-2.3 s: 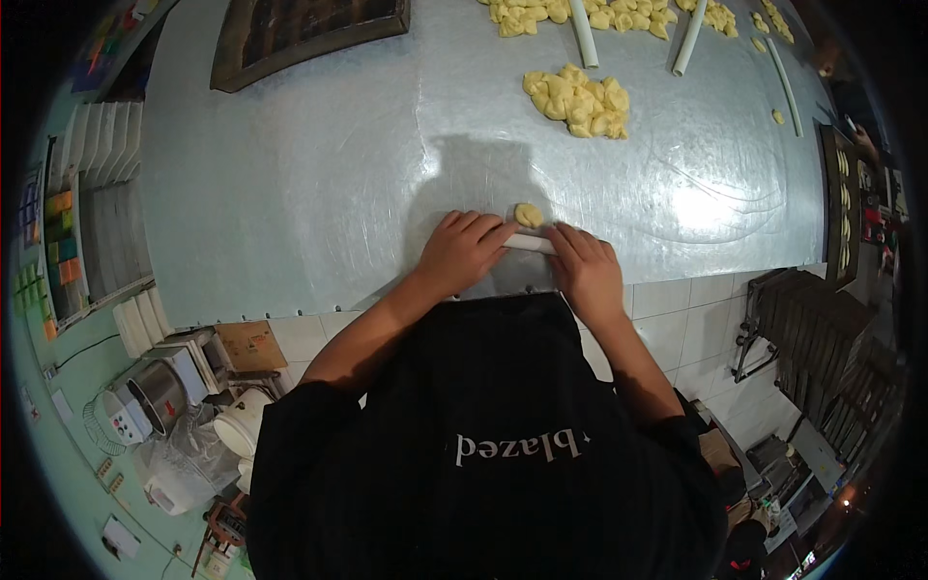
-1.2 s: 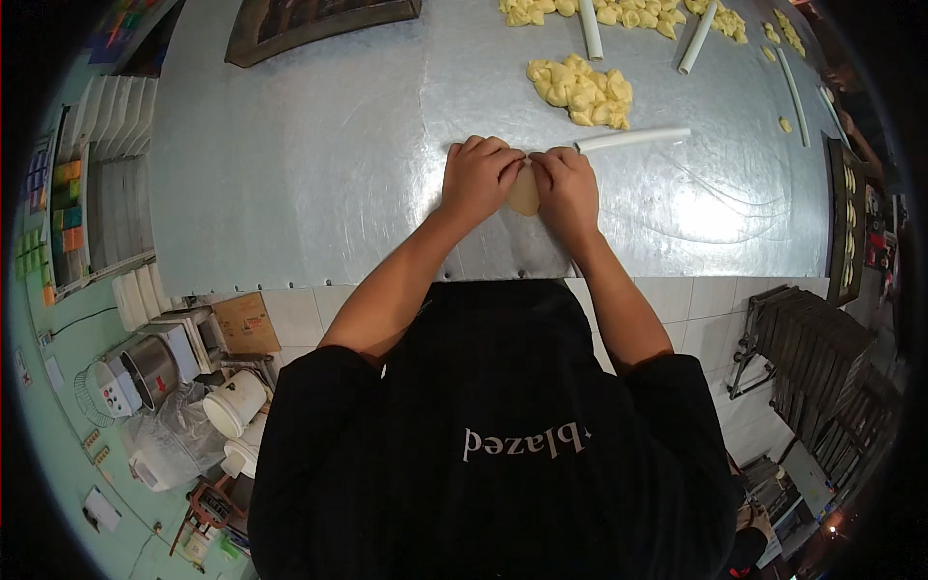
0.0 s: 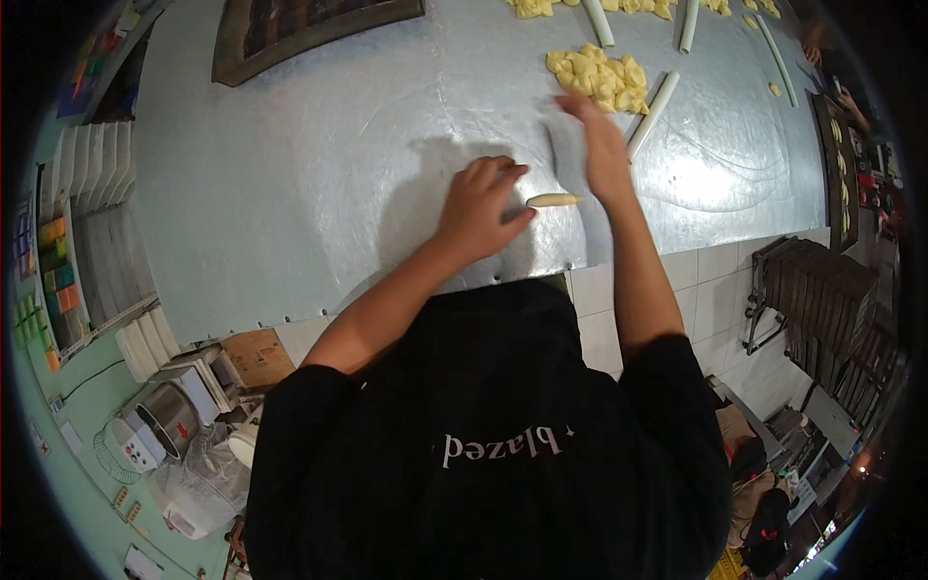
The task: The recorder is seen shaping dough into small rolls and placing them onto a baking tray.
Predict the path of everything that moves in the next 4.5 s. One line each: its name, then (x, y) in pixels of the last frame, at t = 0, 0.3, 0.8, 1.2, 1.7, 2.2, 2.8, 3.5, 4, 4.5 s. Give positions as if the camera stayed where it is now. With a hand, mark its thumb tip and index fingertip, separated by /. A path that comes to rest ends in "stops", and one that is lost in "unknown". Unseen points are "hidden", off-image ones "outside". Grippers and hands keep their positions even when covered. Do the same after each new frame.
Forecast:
white rolling pin: (652, 115) (652, 115) (652, 115) (652, 115) (684, 138) (721, 151) (715, 128) (668, 109) (607, 194) (607, 187)
yellow dough piece: (552, 200) (544, 159) outside outside (449, 13) stops
yellow dough piece: hidden hidden hidden hidden hidden hidden (602, 54) (559, 179) (576, 185) (574, 187)
left hand: (523, 206)/(525, 171) (536, 172)/(534, 157) outside outside (468, 42)/(449, 40) (611, 67)/(601, 59) (595, 42)/(587, 30) (566, 183)/(569, 166) (556, 213)/(561, 192) (550, 174)/(542, 142)
right hand: (570, 116)/(560, 96) (630, 174)/(647, 157) (625, 180)/(639, 163) (627, 158)/(643, 140) (648, 159)/(653, 153) (678, 184)/(681, 173) (687, 178)/(689, 160) (659, 141)/(664, 129) (598, 214)/(591, 186) (571, 198)/(587, 139)

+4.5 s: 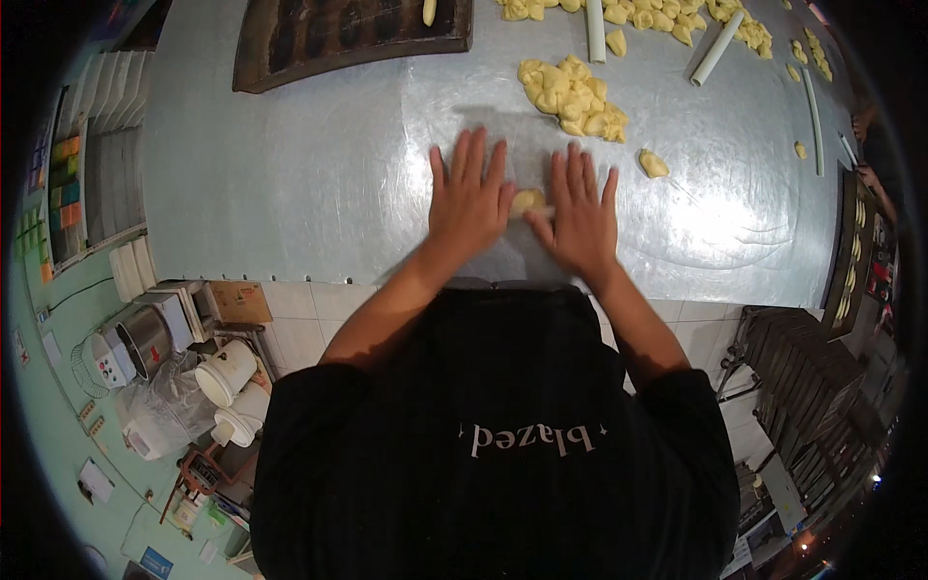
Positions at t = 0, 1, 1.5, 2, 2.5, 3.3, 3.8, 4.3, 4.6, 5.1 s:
white rolling pin: (534, 213) (598, 188) (607, 210) (607, 210) (607, 210) (597, 179) (594, 187) (636, 174) (618, 169) (588, 179)
yellow dough piece: (526, 202) (527, 177) (532, 178) (528, 193) (524, 208) (524, 208) (380, 7) outside stops
yellow dough piece: (652, 164) (652, 164) (652, 164) (652, 164) (652, 164) (652, 164) (652, 164) (605, 180) (575, 191) (525, 211)
left hand: (506, 183)/(505, 149) (504, 193)/(504, 164) (524, 189)/(529, 154) (488, 254)/(492, 207) (491, 196)/(490, 162) (374, 5)/(367, 10) (383, 26)/(370, 13) (558, 172)/(549, 149) (554, 205)/(553, 180) (521, 220)/(528, 187)
right hand: (525, 211)/(556, 154) (622, 204)/(629, 179) (534, 186)/(545, 159) (497, 179)/(534, 132) (559, 126)/(558, 112) (618, 214)/(633, 194) (621, 225)/(632, 205) (635, 203)/(650, 181) (626, 192)/(638, 189) (579, 213)/(585, 197)

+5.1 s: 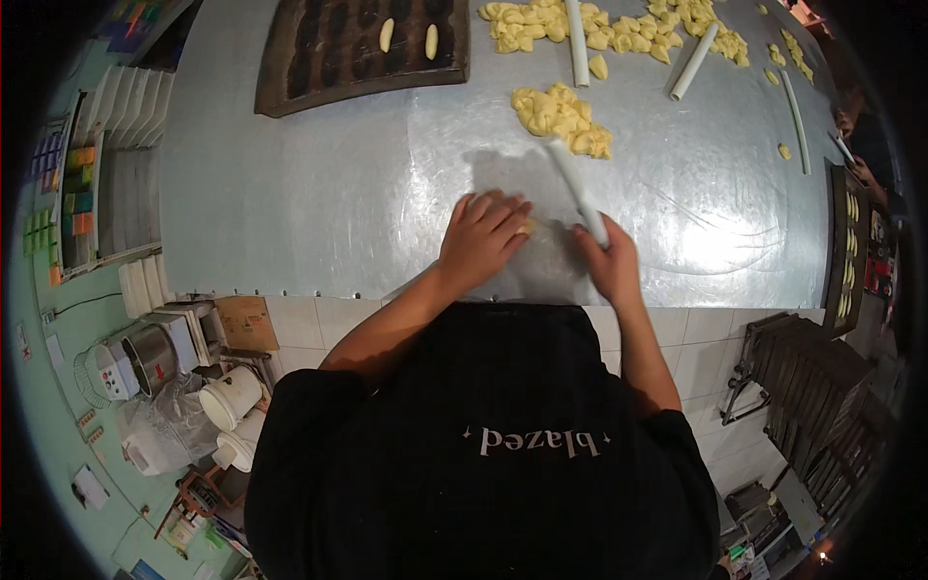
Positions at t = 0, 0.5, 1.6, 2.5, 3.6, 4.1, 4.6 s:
white rolling pin: (579, 193) (569, 224) (513, 244) (572, 174) (600, 181) stops
yellow dough piece: (386, 35) (391, 39) (401, 47) stops
left hand: (520, 239)/(526, 208) (389, 28)/(376, 24) (497, 265)/(501, 230) (494, 226)/(498, 201) (462, 255)/(466, 222) (455, 262)/(459, 225) (493, 238)/(500, 210)
right hand: (574, 229)/(579, 215) (593, 248)/(602, 233) (540, 259)/(539, 234) (588, 224)/(594, 200) (484, 207)/(517, 162) (485, 208)/(503, 159) (562, 161)/(549, 148)

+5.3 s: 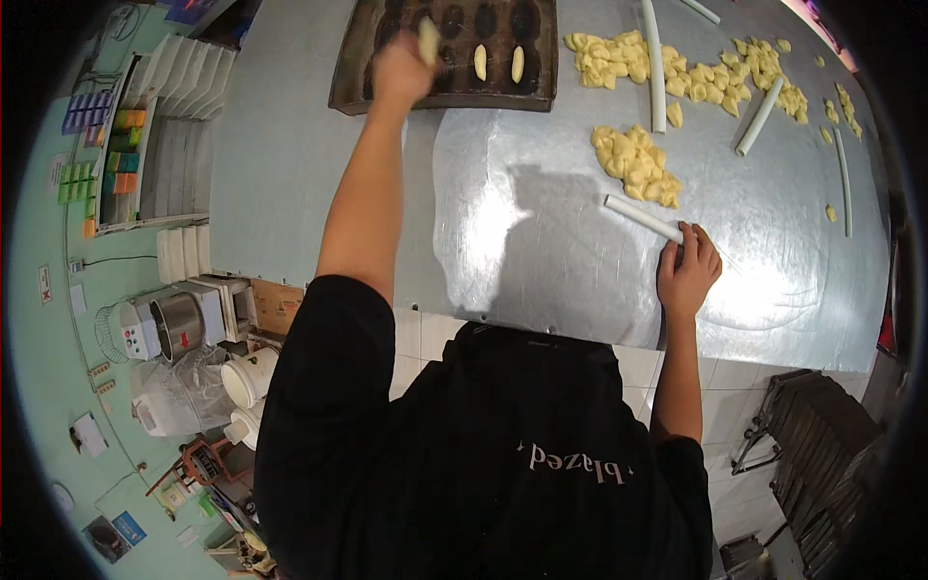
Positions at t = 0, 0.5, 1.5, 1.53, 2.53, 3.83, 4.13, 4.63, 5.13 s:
white rolling pin: (648, 220) (649, 225) (639, 225) (639, 224) (605, 256) (679, 219) stops
yellow dough piece: (428, 41) (444, 77) (449, 69) stops
yellow dough piece: hidden hidden (615, 266) (610, 266) (605, 241) (603, 275) (597, 276) stops
left hand: (430, 46)/(412, 37) (453, 74)/(443, 64) (600, 276)/(609, 244) (597, 293)/(607, 262) (589, 253)/(588, 205) (576, 324)/(589, 279) (542, 304)/(551, 267) (515, 292)/(518, 255) (566, 277)/(571, 245)
right hand: (673, 247)/(683, 226) (671, 253)/(682, 232) (655, 250)/(664, 231) (657, 249)/(666, 229) (608, 259)/(642, 222) (591, 321)/(610, 277) (566, 255)/(595, 210) (562, 238)/(584, 190) (622, 207)/(617, 184)

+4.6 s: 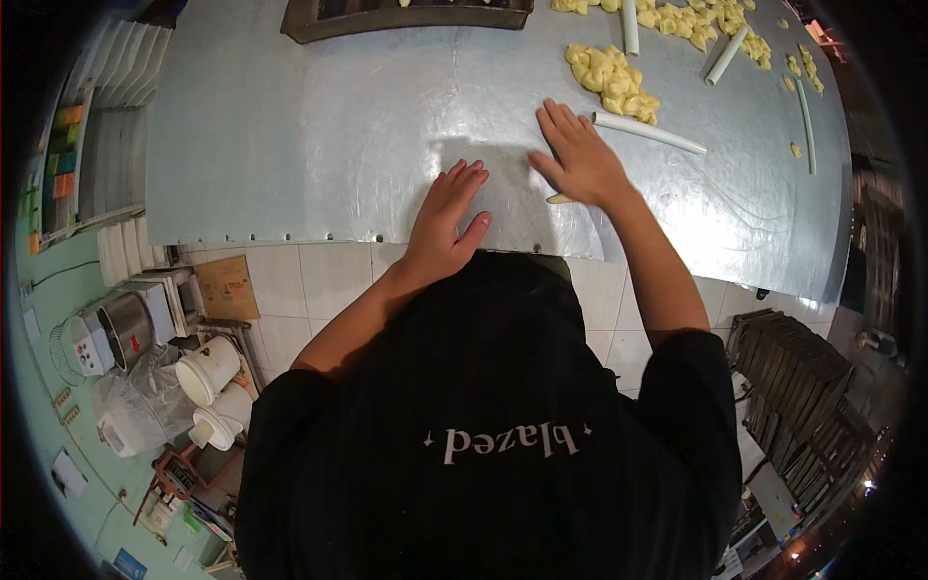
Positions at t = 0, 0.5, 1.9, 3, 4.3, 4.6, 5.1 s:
white rolling pin: (650, 132) (650, 132) (634, 152) (582, 195) stops
yellow dough piece: (563, 199) (567, 200) (380, 10) outside (381, 10) (363, 12) (362, 4)
left hand: (484, 219)/(484, 177) (538, 199)/(541, 164) (385, 6)/(376, 4) (615, 116)/(618, 112) (381, 12)/(372, 17) (364, 11)/(357, 12) (371, 9)/(355, 4)
right hand: (528, 161)/(546, 113) (591, 123)/(582, 104) (651, 180)/(659, 164) (598, 222)/(604, 199) (605, 222)/(612, 201) stops

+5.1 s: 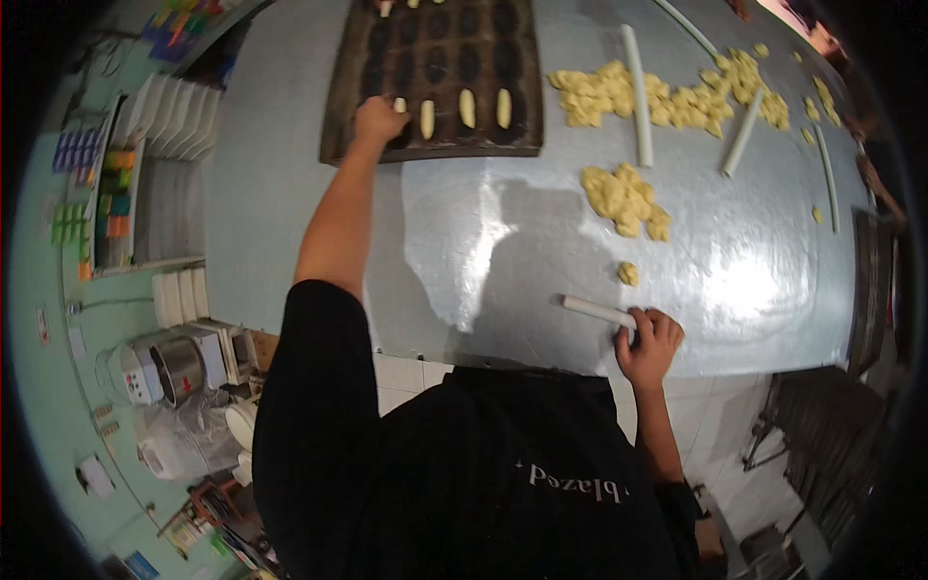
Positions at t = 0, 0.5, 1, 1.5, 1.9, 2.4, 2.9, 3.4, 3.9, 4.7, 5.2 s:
white rolling pin: (603, 312) (593, 339) (631, 304) (609, 281) (663, 270) (679, 286) (679, 286) (679, 286) (679, 286) (667, 260) (615, 343)
yellow dough piece: (628, 273) (631, 268) (607, 308) (604, 304) (604, 300) (601, 299) (598, 298) (595, 298) (491, 191) (363, 115) (376, 115)
left hand: (410, 112)/(394, 104) (623, 286)/(635, 271) (601, 339)/(608, 307) (594, 270)/(586, 229) (589, 308)/(595, 287) (596, 326)/(602, 283) (521, 346)/(524, 306) (548, 328)/(543, 294) (476, 194)/(475, 186) (366, 135)/(357, 118) (643, 195)/(645, 185)
right hand: (626, 330)/(634, 310) (611, 347)/(620, 326) (642, 322)/(650, 302) (605, 275)/(640, 237) (660, 298)/(663, 277) (599, 314)/(616, 279) (555, 342)/(584, 293) (548, 248)/(561, 207) (621, 294)/(618, 284) (675, 288)/(689, 271) (626, 362)/(631, 340)

